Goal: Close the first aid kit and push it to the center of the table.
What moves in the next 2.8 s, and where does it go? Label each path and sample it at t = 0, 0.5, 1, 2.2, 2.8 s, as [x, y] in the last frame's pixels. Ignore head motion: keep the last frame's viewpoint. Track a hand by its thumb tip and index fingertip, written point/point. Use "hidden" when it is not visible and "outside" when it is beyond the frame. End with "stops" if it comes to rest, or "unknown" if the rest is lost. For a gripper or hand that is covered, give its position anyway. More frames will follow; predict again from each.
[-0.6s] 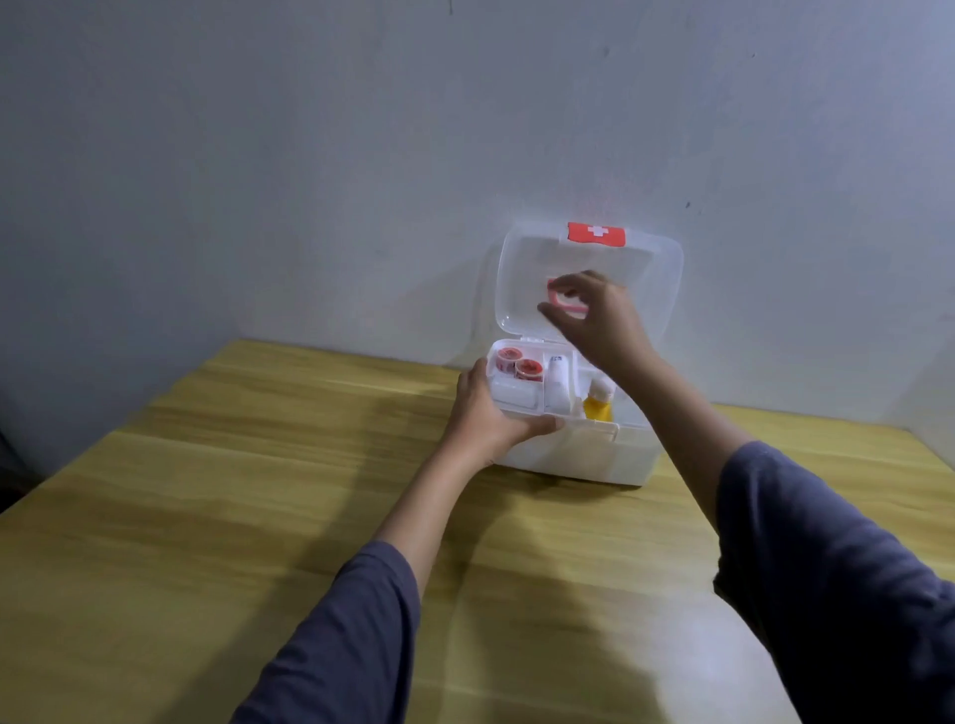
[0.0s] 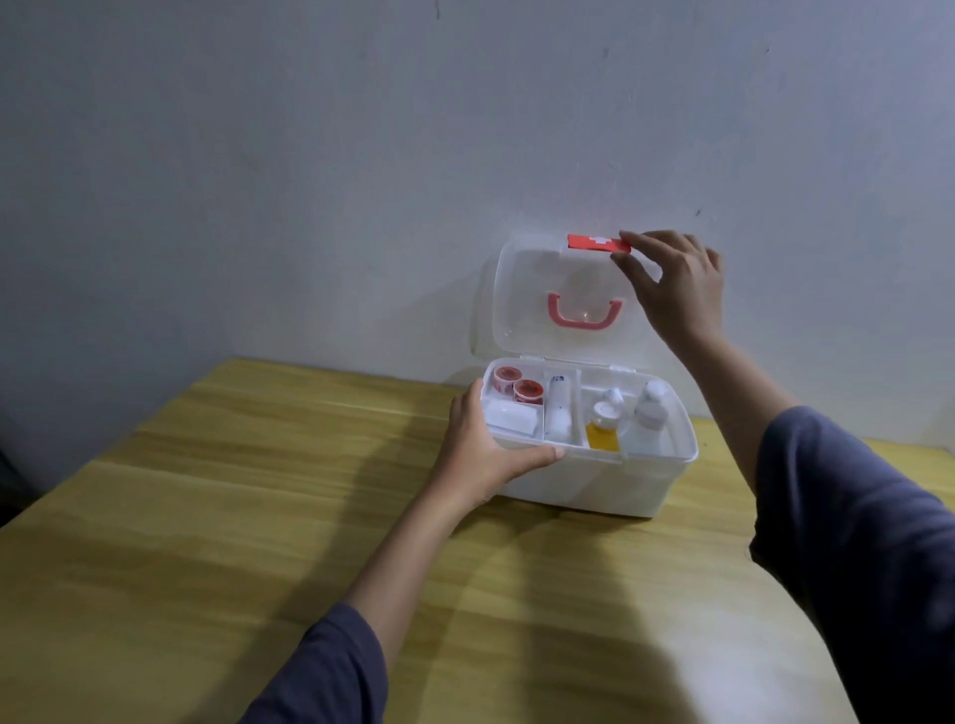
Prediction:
left hand: [558, 454]/[493, 375] [569, 455]/[509, 385] [565, 451]/[507, 383] [543, 443]/[504, 384] [543, 410]/[492, 359]
right hand: [618, 252]/[626, 232] [642, 292]/[641, 272] [635, 443]/[627, 429] [596, 460]/[615, 406] [646, 421]/[689, 373]

